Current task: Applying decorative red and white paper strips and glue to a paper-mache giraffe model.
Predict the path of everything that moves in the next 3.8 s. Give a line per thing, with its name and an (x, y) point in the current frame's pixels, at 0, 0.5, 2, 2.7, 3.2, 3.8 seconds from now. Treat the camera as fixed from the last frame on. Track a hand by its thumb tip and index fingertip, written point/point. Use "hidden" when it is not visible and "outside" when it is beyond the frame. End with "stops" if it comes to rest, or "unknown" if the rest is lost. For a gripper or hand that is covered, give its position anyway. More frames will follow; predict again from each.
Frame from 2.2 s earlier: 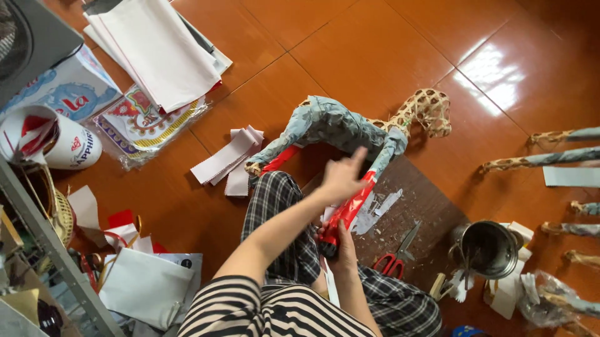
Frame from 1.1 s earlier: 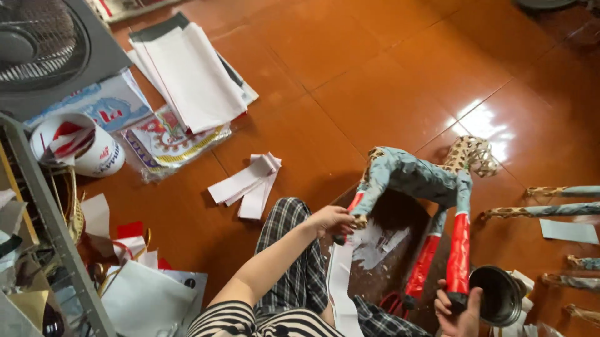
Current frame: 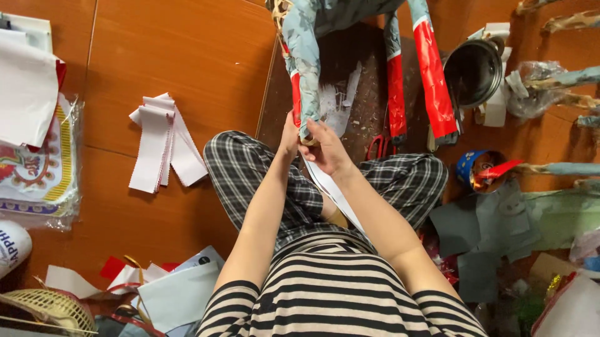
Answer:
dark gray paper sheet: (456, 227) (456, 227) (456, 227) (456, 227) (456, 227) (536, 206)
left hand: (310, 119)/(303, 108) (271, 107)/(270, 101) (396, 207)/(411, 195) (396, 215)/(415, 204) (397, 217)/(416, 207) (401, 209)/(412, 199)
right hand: (310, 120)/(303, 124) (355, 130)/(342, 128) (423, 174)/(417, 179) (422, 202)/(432, 200) (448, 232)/(457, 225) (482, 214)/(486, 222)

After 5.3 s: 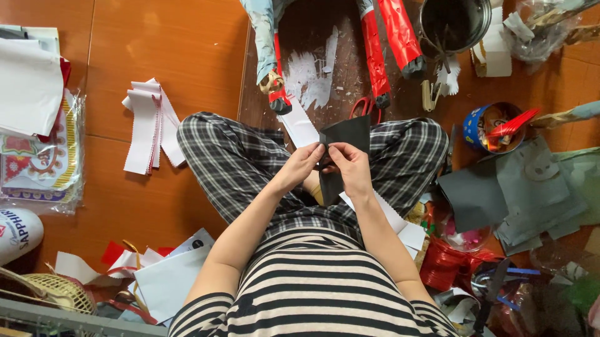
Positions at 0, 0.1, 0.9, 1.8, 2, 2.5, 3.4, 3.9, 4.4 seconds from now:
paper-mache giraffe model: (300, 9) (300, 9) (300, 9) (300, 9) (300, 9) (300, 9) (300, 9) outside outside
dark gray paper sheet: (345, 150) (344, 149) (308, 131) (297, 113) (305, 119) (301, 113) (263, 87) (274, 101) (290, 105)
left hand: (322, 147)/(331, 153) (322, 147)/(330, 154) (277, 127)/(285, 123) (282, 117)/(292, 119) (274, 112)/(287, 113) (268, 113)/(281, 114) (267, 103)/(269, 89) (270, 93)/(262, 79) (280, 85)/(279, 71)
right hand: (333, 148)/(327, 147) (333, 148)/(327, 147) (512, 213)/(532, 211) (281, 150)/(274, 129) (291, 140)/(292, 129) (325, 111)/(324, 104) (272, 86)/(279, 82) (271, 91)/(276, 79) (297, 77)/(297, 75)

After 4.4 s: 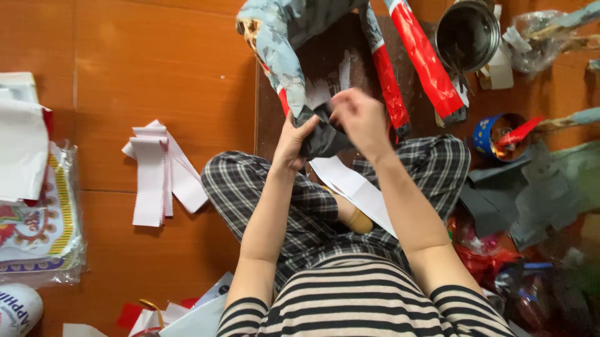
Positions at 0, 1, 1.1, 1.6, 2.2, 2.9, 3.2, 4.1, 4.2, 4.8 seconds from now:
paper-mache giraffe model: (314, 17) (318, 12) (319, 10) (321, 11) (322, 9) outside outside outside outside (326, 0)
dark gray paper sheet: (322, 134) (319, 129) (318, 129) (313, 138) (301, 132) (289, 135) (290, 136) (305, 131) (309, 129) (311, 146)
red and white paper strip: (356, 190) (356, 190) (356, 190) (356, 190) (381, 199) (517, 82) (513, 97) (441, 113) (455, 141) (351, 103)
left hand: (316, 117)/(307, 101) (319, 117)/(312, 102) (316, 116)/(312, 102) (317, 118)/(312, 100) (302, 103)/(303, 91) (298, 106)/(304, 110) (300, 107)/(308, 104) (305, 104)/(307, 105) (308, 103)/(310, 107) (261, 121)/(274, 116)
right hand: (335, 109)/(334, 106) (324, 123)/(320, 108) (326, 124)/(319, 105) (313, 114)/(316, 108) (324, 152)/(336, 141) (505, 34)/(512, 37) (475, 25)/(474, 25) (439, 97)/(433, 79) (385, 107)/(377, 88) (309, 131)/(296, 116)

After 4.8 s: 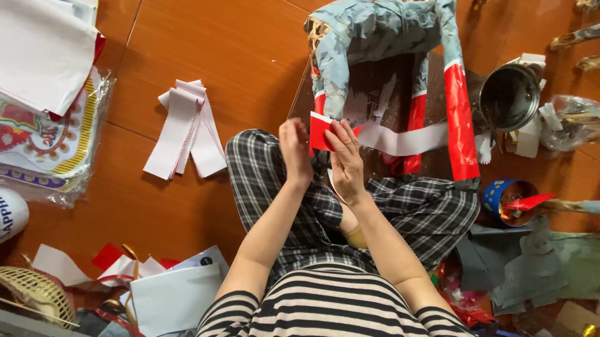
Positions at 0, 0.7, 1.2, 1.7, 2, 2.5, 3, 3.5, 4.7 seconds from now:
dark gray paper sheet: (322, 159) (322, 159) (322, 159) (322, 159) (330, 164) (332, 164) (334, 164) hidden (330, 171)
red and white paper strip: (384, 139) (383, 132) (388, 126) (386, 133) (386, 134) (383, 132) (332, 137) (338, 55) (380, 119)
left hand: (288, 124)/(301, 124) (308, 139)/(309, 140) (303, 138)/(306, 140) (315, 143)/(316, 135) (341, 148)/(331, 131) (326, 139)/(335, 132) (329, 147)/(310, 121) (359, 101)/(374, 77) (341, 148)/(331, 129)
right hand: (332, 149)/(326, 132) (358, 159)/(347, 169) (362, 147)/(366, 148) (356, 148)/(370, 141) (353, 152)/(361, 147) (331, 134)/(350, 113) (330, 118)/(320, 123) (317, 146)/(337, 124) (323, 129)/(328, 132)

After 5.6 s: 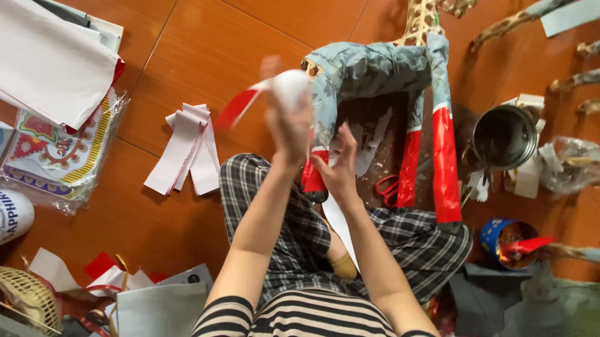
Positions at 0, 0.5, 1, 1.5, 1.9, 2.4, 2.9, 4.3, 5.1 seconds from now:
paper-mache giraffe model: (375, 70) (371, 70) (367, 67) (367, 66) (373, 72) (371, 63) (369, 60) (373, 57) (380, 68)
dark gray paper sheet: (317, 196) (319, 189) (321, 189) (327, 192) (317, 194) (319, 188) (317, 186) (315, 183) (320, 191)
red and white paper strip: (281, 89) (370, 144) (358, 136) (324, 146) (305, 63) (342, 121) (329, 123) (315, 127) (325, 131)
left hand: (308, 96)/(283, 73) (331, 146)/(316, 120) (336, 149)/(323, 135) (336, 156)/(308, 123) (327, 101)/(314, 70) (332, 136)/(324, 119) (330, 133)/(317, 116) (327, 71)/(325, 55) (297, 68)/(273, 52)
right hand: (315, 150)/(340, 128) (345, 144)/(339, 145) (355, 143)/(343, 150) (327, 118)/(315, 122) (328, 128)/(341, 113) (353, 123)/(347, 120) (335, 122)/(339, 112) (328, 119)/(309, 129) (330, 152)/(325, 136)

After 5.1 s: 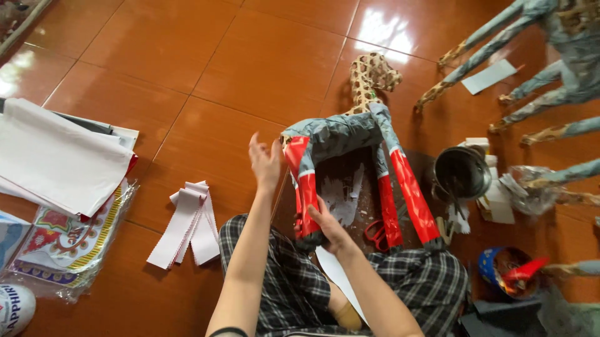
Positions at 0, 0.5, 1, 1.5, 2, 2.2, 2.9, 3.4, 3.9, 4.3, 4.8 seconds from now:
paper-mache giraffe model: (339, 136) (280, 85) (235, 113) (235, 112) (243, 110) (241, 112) (239, 111) (239, 110) (238, 114) (233, 113) (241, 158)
dark gray paper sheet: (310, 242) (315, 234) (290, 240) (287, 243) (287, 239) (285, 241) (287, 238) (291, 237) (285, 240) (281, 243) (278, 242)
red and white paper strip: (306, 187) (309, 158) (279, 175) (278, 184) (281, 175) (278, 175) (277, 174) (279, 171) (274, 175) (274, 179) (273, 191)
left hand: (278, 146)/(260, 138) (260, 207)/(252, 183) (236, 228)/(223, 206) (220, 157)/(189, 141) (237, 154)/(194, 122) (234, 128)/(212, 114) (228, 128)/(218, 123) (226, 170)/(188, 148) (242, 216)/(216, 185) (217, 217)/(192, 193) (303, 277)/(306, 262)
right hand: (311, 203)/(308, 194) (314, 203)/(301, 178) (277, 218)/(279, 193) (280, 187)/(292, 160) (272, 161)/(285, 139) (272, 162)/(282, 142) (270, 162)/(282, 140) (270, 184)/(291, 154) (264, 202)/(268, 194) (292, 208)/(296, 187) (336, 273)/(340, 251)

